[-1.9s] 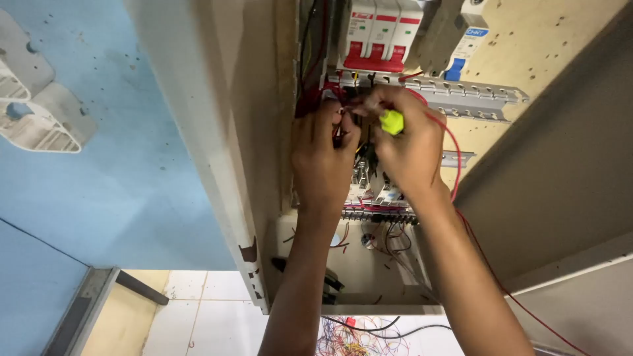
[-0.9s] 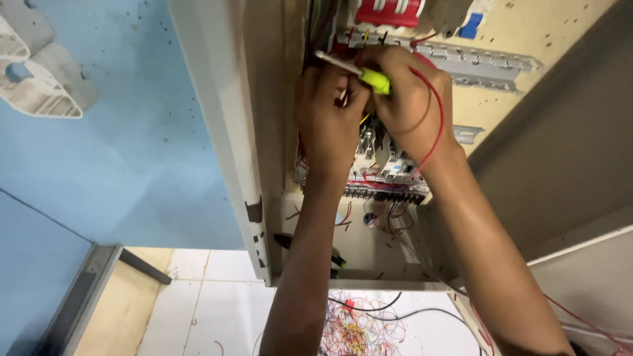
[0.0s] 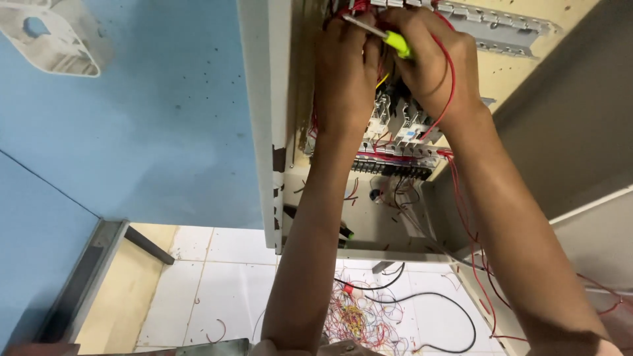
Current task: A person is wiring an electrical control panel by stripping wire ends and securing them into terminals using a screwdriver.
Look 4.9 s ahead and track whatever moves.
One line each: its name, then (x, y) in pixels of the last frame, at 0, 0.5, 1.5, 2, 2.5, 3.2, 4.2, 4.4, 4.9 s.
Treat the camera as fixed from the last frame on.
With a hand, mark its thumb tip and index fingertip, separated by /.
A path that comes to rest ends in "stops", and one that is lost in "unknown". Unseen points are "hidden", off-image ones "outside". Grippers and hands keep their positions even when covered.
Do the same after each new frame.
neon yellow-green screwdriver: (393, 41) (402, 24) (460, 50) (504, 65) (473, 62) (492, 63) (497, 61) (489, 61) (470, 72)
red wire: (450, 61) (481, 26) (420, 22) (419, 34) (415, 36) (455, 41) (455, 36) (451, 33) (445, 32)
left hand: (369, 38)/(369, 13) (366, 35)/(366, 23) (361, 56)/(362, 34) (356, 66)/(356, 36) outside (414, 41)/(419, 42) (410, 41)/(425, 36) (396, 45)/(429, 29) (408, 41)/(432, 26)
right hand: (395, 39)/(383, 18) (391, 31)/(396, 10) (450, 49)/(461, 27) (471, 53)/(470, 62) (462, 67)/(465, 80) (474, 58)/(472, 63) (480, 58)/(480, 74) (472, 65)/(468, 64) (455, 80)/(450, 67)

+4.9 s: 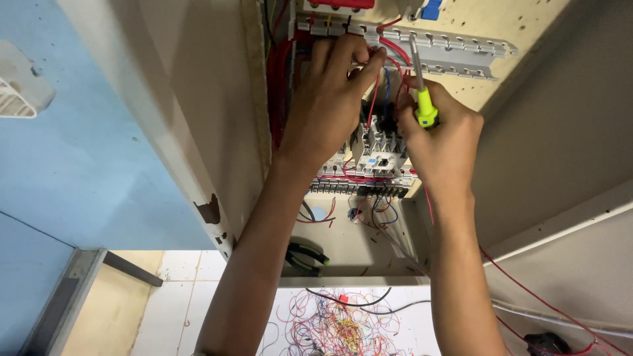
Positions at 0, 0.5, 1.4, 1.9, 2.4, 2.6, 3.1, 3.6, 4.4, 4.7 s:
neon yellow-green screwdriver: (424, 102) (410, 93) (417, 90) (439, 101) (429, 97) (420, 92) (416, 106) (406, 110) (346, 66) (347, 67)
red wire: (394, 62) (389, 62) (393, 59) (364, 49) (358, 43) (361, 41) (362, 48) (355, 50) (326, 56) (323, 55)
left hand: (357, 72)/(378, 58) (367, 73)/(382, 52) (357, 82)/(384, 58) (326, 87)/(312, 74) (317, 72)/(317, 61) (316, 78)/(322, 55) (314, 74)/(321, 63) (318, 77)/(319, 66) (316, 92)/(322, 70) (321, 92)/(319, 67)
right hand: (410, 110)/(404, 96) (406, 111)/(399, 90) (393, 97)/(401, 109) (408, 93)/(407, 89) (411, 97)/(412, 88) (407, 96)/(418, 115) (404, 109)/(407, 82) (403, 119)/(402, 109) (337, 63)/(345, 56) (333, 61)/(344, 70)

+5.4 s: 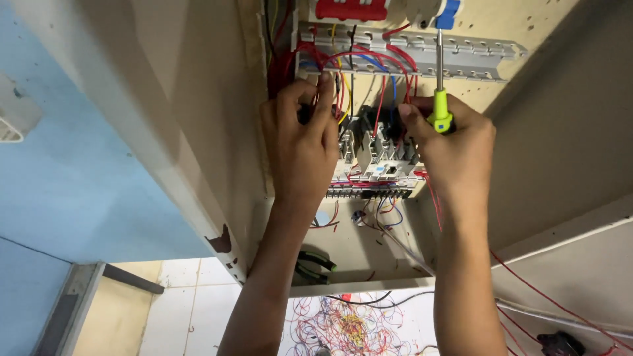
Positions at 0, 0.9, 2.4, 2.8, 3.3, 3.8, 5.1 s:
neon yellow-green screwdriver: (440, 104) (419, 89) (412, 83) (419, 75) (415, 126) (426, 131) (420, 84)
red wire: (371, 53) (365, 47) (388, 81) (379, 131) (392, 90) (383, 73) (389, 74)
left hand: (321, 107)/(330, 79) (321, 109)/(330, 82) (371, 85)/(393, 64) (371, 90)/(379, 62) (345, 90)/(363, 76) (389, 122)/(382, 124) (373, 86)/(377, 57)
right hand: (402, 112)/(408, 108) (406, 95)/(406, 109) (397, 98)/(410, 117) (403, 93)/(413, 111) (400, 145)/(395, 129) (399, 141)/(400, 128) (397, 89)/(387, 82)

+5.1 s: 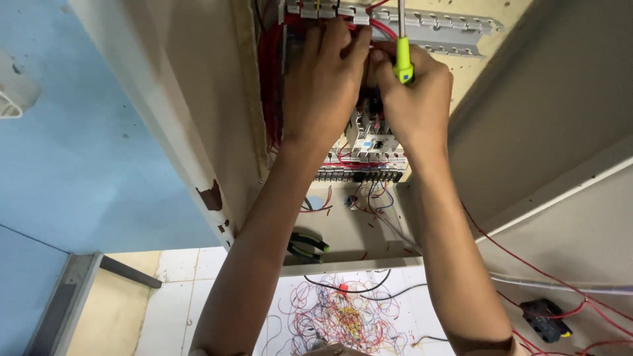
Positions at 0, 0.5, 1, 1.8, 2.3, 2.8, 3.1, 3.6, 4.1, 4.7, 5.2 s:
neon yellow-green screwdriver: (403, 53) (412, 65) (410, 64) (396, 85) (406, 88) (409, 81) (404, 85) (417, 90) (458, 77) (440, 58) (433, 50)
red wire: (373, 44) (388, 49) (391, 47) (366, 38) (350, 36) (354, 37) (358, 37) (365, 38) (419, 71) (408, 27) (445, 15)
left hand: (359, 58)/(362, 28) (354, 64)/(376, 30) (365, 62)/(377, 43) (347, 50)/(349, 45) (295, 75)/(310, 40) (303, 72)/(312, 40) (328, 84)/(336, 61) (341, 103)/(380, 76) (398, 71)/(395, 63) (396, 33)/(399, 35) (427, 30)/(438, 12)
right hand: (381, 58)/(371, 52) (398, 64)/(393, 57) (399, 64)/(393, 71) (392, 91)/(400, 102) (379, 98)/(383, 97) (367, 102)/(383, 97) (365, 108)/(379, 100) (376, 101)/(384, 100) (449, 49)/(408, 66) (400, 53)/(409, 49) (407, 43)/(420, 66)

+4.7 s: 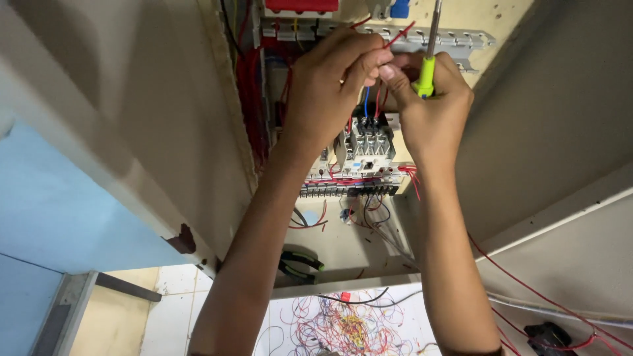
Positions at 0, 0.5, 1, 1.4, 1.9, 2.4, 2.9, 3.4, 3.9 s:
neon yellow-green screwdriver: (427, 71) (420, 62) (352, 243) (335, 238) hidden hidden hidden (324, 228) (324, 228)
red wire: (392, 42) (428, 30) (284, 33) (296, 180) (394, 234) (257, 188) (255, 209) (247, 208) (242, 204)
black and green pliers: (291, 261) (291, 261) (291, 261) (291, 261) (249, 252) (296, 263) (379, 281) (358, 298) (320, 282)
left hand: (378, 49)/(381, 51) (408, 48)/(419, 29) (267, 41)/(283, 19) (300, 185)/(322, 152) (377, 244)/(385, 233) (362, 214)/(367, 206) (346, 256)/(353, 247) (334, 274)/(341, 260) (329, 265)/(329, 262)
right hand: (385, 67)/(394, 63) (392, 56)/(407, 80) (357, 257)/(346, 230) (338, 245)/(340, 231) (307, 297)/(312, 276) unknown

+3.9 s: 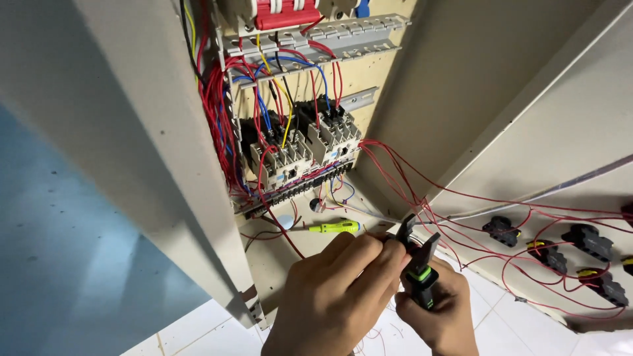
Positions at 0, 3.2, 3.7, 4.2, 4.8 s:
red wire: (286, 235) (300, 231) (297, 232) (295, 237) (292, 235)
black and green pliers: (416, 265) hidden (411, 259) (406, 259) (411, 252)
left hand: (398, 251)/(397, 247) (404, 256)/(398, 245) (387, 263)/(400, 255) (386, 261)/(398, 256) (394, 260)/(393, 249)

